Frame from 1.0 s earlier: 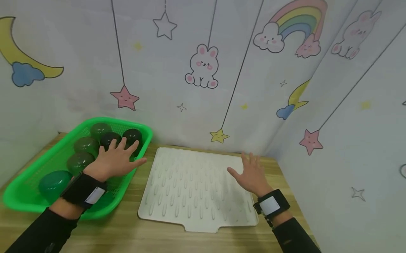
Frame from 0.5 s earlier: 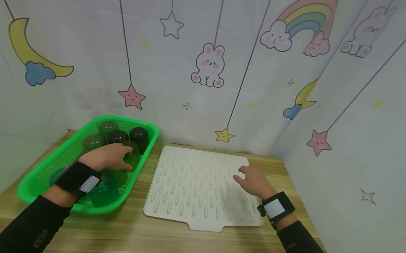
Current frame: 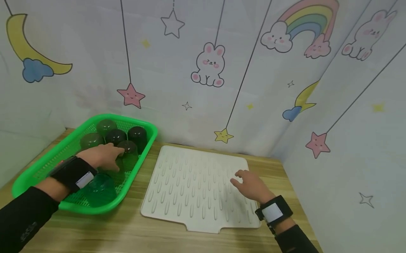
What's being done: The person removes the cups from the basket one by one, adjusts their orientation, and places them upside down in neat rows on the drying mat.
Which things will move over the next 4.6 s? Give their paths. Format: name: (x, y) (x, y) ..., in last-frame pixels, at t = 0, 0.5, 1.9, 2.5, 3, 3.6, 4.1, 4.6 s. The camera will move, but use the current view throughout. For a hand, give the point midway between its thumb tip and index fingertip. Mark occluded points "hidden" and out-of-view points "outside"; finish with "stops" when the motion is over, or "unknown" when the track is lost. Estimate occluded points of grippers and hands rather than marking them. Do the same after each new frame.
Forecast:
amber translucent cup: (114, 174) (115, 171) (134, 155) (172, 170) (183, 178) (196, 183) (194, 180) (193, 179)
left hand: (121, 161) (121, 163) (138, 147) (172, 160) (183, 170) (195, 176) (195, 172) (194, 176)
right hand: (229, 177) (228, 179) (223, 182) (209, 182) (194, 181) (189, 181) stops

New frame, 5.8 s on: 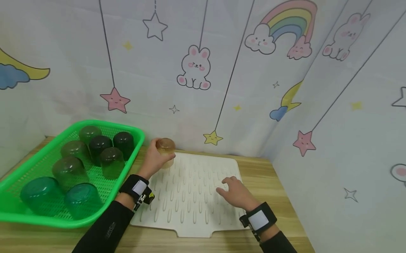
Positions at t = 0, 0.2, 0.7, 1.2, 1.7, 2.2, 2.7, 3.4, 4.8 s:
amber translucent cup: (112, 162) (112, 162) (112, 162) (112, 162) (112, 162) (112, 162) (112, 162) (112, 164) (117, 147)
left hand: (165, 146) (162, 146) (162, 146) (161, 143) (182, 166) (140, 155) (122, 151) (121, 159) (122, 144)
right hand: (216, 185) (219, 185) (220, 188) (223, 190) (226, 191) (231, 191) (233, 192) (233, 194) (228, 194)

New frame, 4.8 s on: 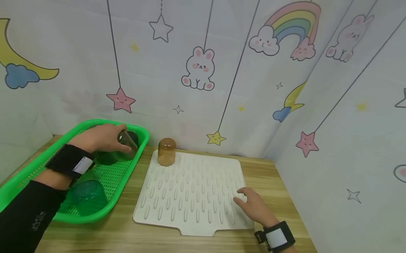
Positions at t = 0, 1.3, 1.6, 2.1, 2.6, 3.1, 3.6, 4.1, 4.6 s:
amber translucent cup: (126, 145) (185, 191) (194, 195) (202, 196) (199, 192) (198, 192) (198, 190) (201, 188) (197, 182)
left hand: (128, 143) (184, 185) (193, 189) (200, 193) (201, 186) (199, 190) (199, 189) (199, 186) (170, 183)
right hand: (231, 193) (205, 194) (198, 195) (194, 196) (194, 192) (193, 192) (203, 187) (196, 183) (194, 173)

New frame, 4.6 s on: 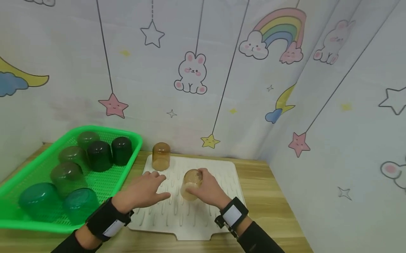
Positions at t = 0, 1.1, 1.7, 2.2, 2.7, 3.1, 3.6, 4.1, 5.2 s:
amber translucent cup: (192, 185) (193, 162) stops
teal translucent cup: (81, 205) (81, 205) (81, 205) (81, 205) (81, 205) (81, 205) (81, 205) hidden (101, 180)
left hand: (164, 187) (152, 202) (152, 204) (152, 203) (146, 194) (123, 181) unknown
right hand: (189, 177) (190, 155) (190, 152) (190, 154) (195, 181) (201, 196) (206, 200) stops

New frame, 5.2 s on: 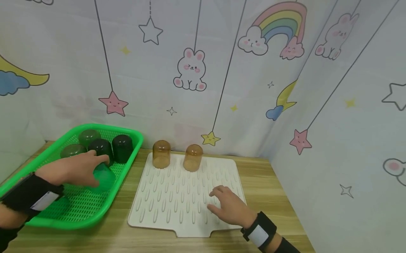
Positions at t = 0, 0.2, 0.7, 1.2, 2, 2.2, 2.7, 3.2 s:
teal translucent cup: (101, 178) (107, 170) (141, 182) (168, 202) (184, 206) (186, 200) stops
left hand: (103, 173) (108, 166) (140, 178) (170, 196) (189, 201) (185, 198) stops
right hand: (205, 199) (204, 199) (197, 197) (180, 202) (180, 200) (184, 197) (185, 193) (180, 193)

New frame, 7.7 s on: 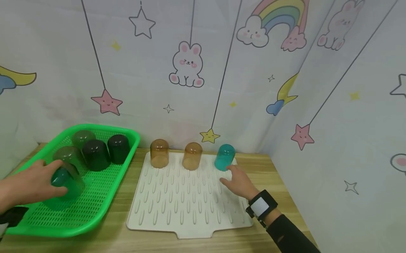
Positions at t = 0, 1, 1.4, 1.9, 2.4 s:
teal translucent cup: (63, 188) (149, 182) (169, 195) (176, 200) (177, 199)
left hand: (63, 174) (153, 174) (173, 188) (181, 192) (176, 196)
right hand: (219, 172) (194, 180) (176, 192) (172, 193) (176, 193)

